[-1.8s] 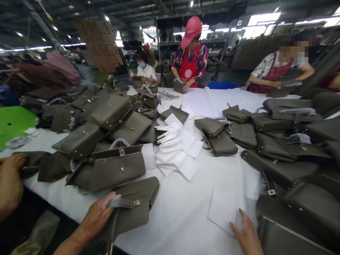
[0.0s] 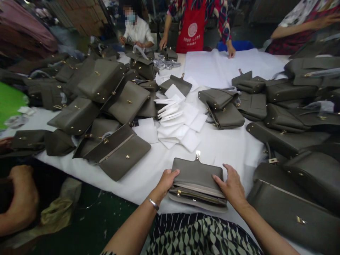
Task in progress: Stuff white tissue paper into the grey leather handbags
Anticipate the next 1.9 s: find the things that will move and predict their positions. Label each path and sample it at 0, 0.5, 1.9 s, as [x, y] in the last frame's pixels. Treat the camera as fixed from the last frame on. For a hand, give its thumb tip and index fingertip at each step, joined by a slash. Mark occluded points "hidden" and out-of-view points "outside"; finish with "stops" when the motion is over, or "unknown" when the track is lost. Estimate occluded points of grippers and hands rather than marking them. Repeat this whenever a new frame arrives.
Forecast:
left hand: [181, 170]/[183, 175] [180, 171]/[181, 176] [172, 188]/[175, 188]
right hand: [215, 174]/[218, 168] [174, 187]/[179, 187] [186, 189]/[179, 186]

